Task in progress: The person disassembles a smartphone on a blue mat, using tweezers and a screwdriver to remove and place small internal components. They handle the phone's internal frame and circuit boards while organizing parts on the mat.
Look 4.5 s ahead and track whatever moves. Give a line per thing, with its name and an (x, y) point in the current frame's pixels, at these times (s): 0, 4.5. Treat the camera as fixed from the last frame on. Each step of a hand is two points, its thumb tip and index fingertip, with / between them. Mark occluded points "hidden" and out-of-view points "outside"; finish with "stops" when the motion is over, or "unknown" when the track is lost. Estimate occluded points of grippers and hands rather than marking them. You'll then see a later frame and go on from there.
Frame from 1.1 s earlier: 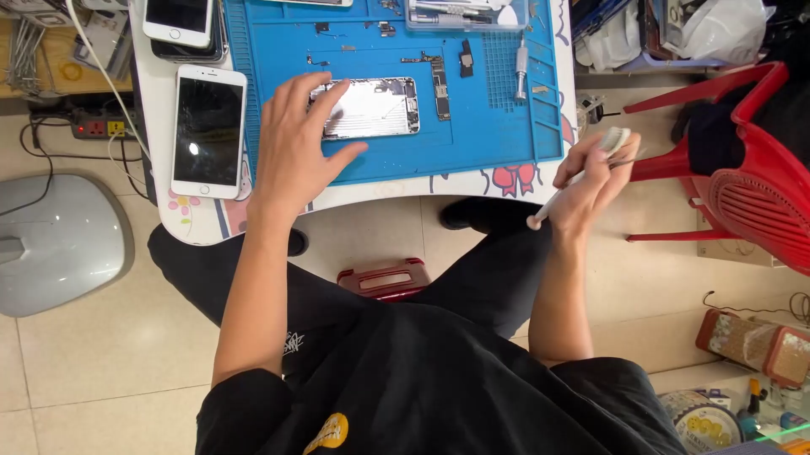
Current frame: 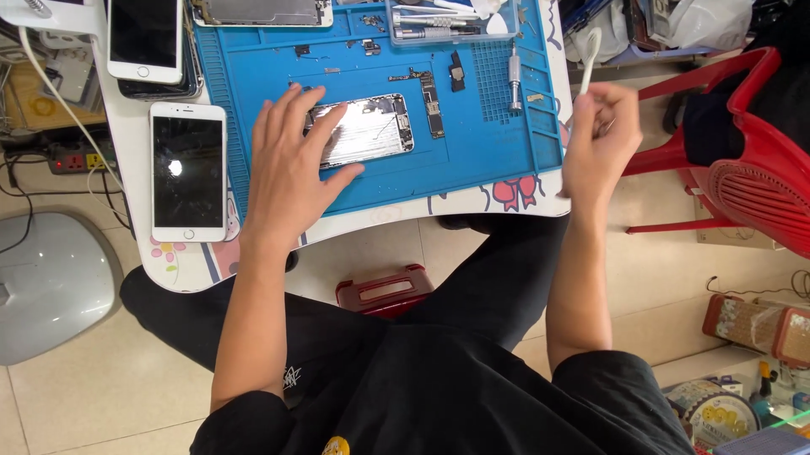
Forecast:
white toothbrush: (581, 101) (553, 70)
left hand: (361, 167)/(344, 112) (197, 51)/outside
right hand: (593, 95)/(592, 85) outside

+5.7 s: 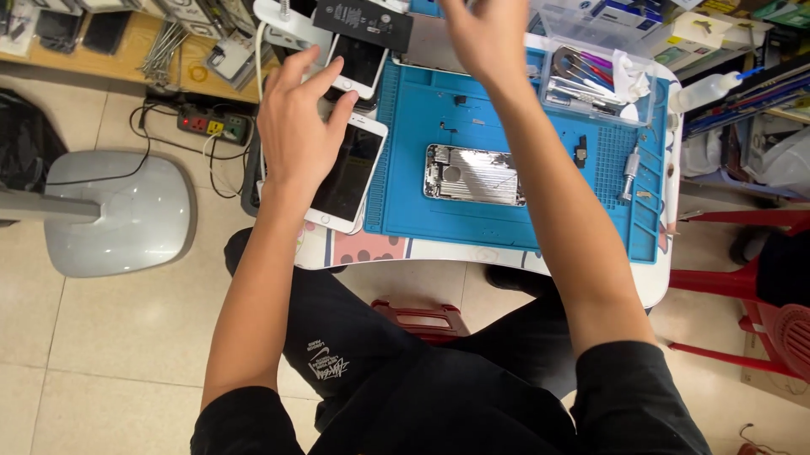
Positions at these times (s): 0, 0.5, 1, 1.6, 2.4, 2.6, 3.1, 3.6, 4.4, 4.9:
straight metal tweezers: hidden hidden hidden (598, 208) (559, 225) (546, 235) (541, 235) stops
left hand: (353, 91)/(342, 58) (592, 229)/(609, 196) (555, 269)/(572, 256) (522, 199)/(533, 190) (487, 213)/(492, 198) stops
right hand: outside (592, 214)/(593, 215) (558, 268)/(564, 263) (584, 210)/(574, 207) (526, 224)/(530, 221) (518, 232)/(518, 233) stops

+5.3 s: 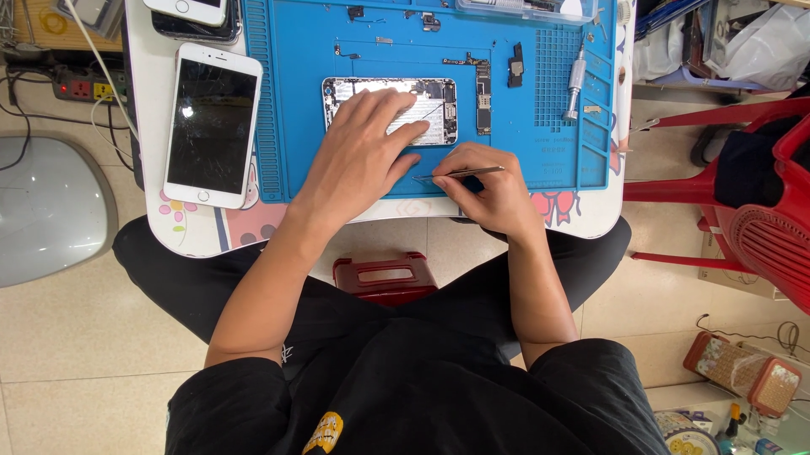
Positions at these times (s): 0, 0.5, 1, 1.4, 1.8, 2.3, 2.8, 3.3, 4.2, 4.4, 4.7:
straight metal tweezers: (463, 173) (464, 172) (458, 171) (460, 171) (464, 176) (461, 178) (465, 178) (483, 178) (467, 181) stops
right hand: (435, 170)/(432, 175) (435, 171)/(434, 175) (430, 175)/(430, 174) (432, 174)/(432, 172) (435, 179)/(436, 180) (433, 181)/(433, 181) (437, 181)/(438, 181) (455, 179)/(455, 179) (438, 183)/(439, 185) stops

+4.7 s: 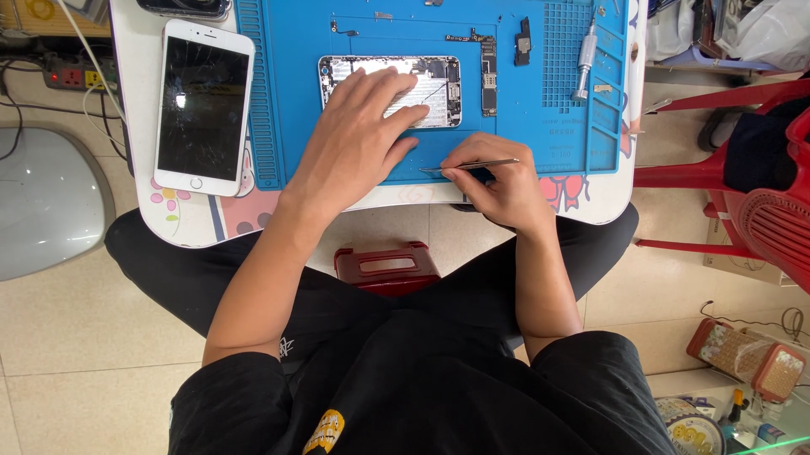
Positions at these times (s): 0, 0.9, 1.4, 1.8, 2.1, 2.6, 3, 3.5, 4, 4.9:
straight metal tweezers: (473, 166) (465, 159) (455, 155) (457, 156) (465, 161) (464, 161) (483, 157) (479, 160) (474, 164) (554, 124)
right hand: (443, 167)/(444, 166) (436, 161)/(435, 158) (427, 158)/(427, 154) (428, 159)/(427, 157) (435, 162)/(435, 161) (435, 162)/(435, 163) (451, 156)/(450, 157) (446, 160)/(448, 158) (444, 163)/(444, 165) (542, 116)/(542, 100)

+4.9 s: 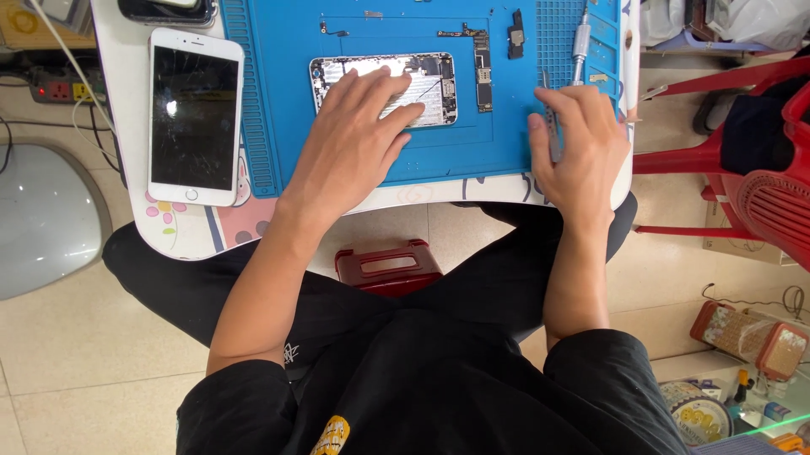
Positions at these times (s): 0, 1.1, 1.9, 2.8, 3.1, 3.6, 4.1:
silver precision screwdriver: (581, 48) (582, 39) (547, 29) outside outside (610, 33) (587, 52)
left hand: (405, 134)/(416, 108) (425, 134)/(425, 95) (427, 134)/(425, 95) (427, 134)/(425, 95) (426, 134)/(426, 95) (426, 134)/(426, 94) (427, 134)/(429, 85)
right hand: (538, 110)/(537, 93) (575, 34)/(597, 47) (529, 28)/(531, 25) outside (535, 2)/outside (607, 23)/(612, 26) (579, 36)/(603, 30)

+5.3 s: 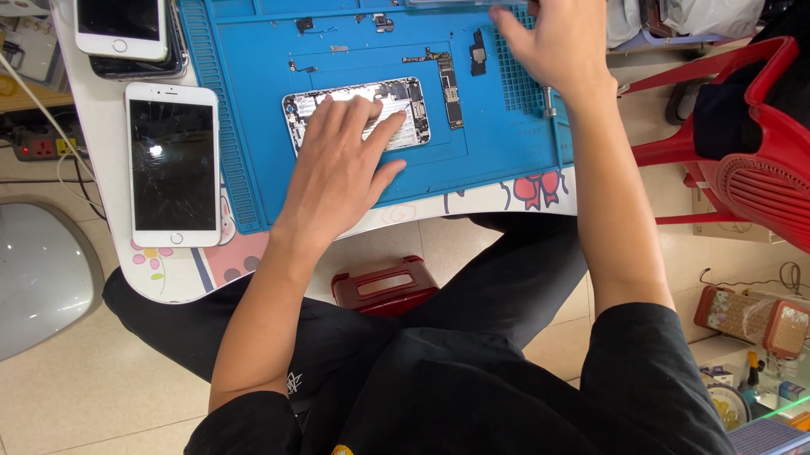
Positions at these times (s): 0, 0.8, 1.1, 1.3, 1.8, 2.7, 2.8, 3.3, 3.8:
curved-tip metal tweezers: hidden hidden hidden (570, 35) (543, 26) (510, 26) (510, 27) (486, 129) (481, 128)
left hand: (402, 160)/(396, 115) (401, 162)/(396, 116) (400, 162)/(396, 117) (400, 161)/(394, 117) (399, 161)/(395, 118) (400, 162)/(396, 119) (400, 162)/(396, 119) (409, 142)/(407, 134) (402, 140)/(406, 151)
right hand: (504, 9)/(519, 12) (507, 15)/(529, 18) (566, 1)/outside (548, 18)/(545, 2) (514, 18)/(510, 8) (485, 27)/(483, 28) (485, 28)/(483, 28) (453, 130)/(445, 133) (445, 130)/(438, 137)

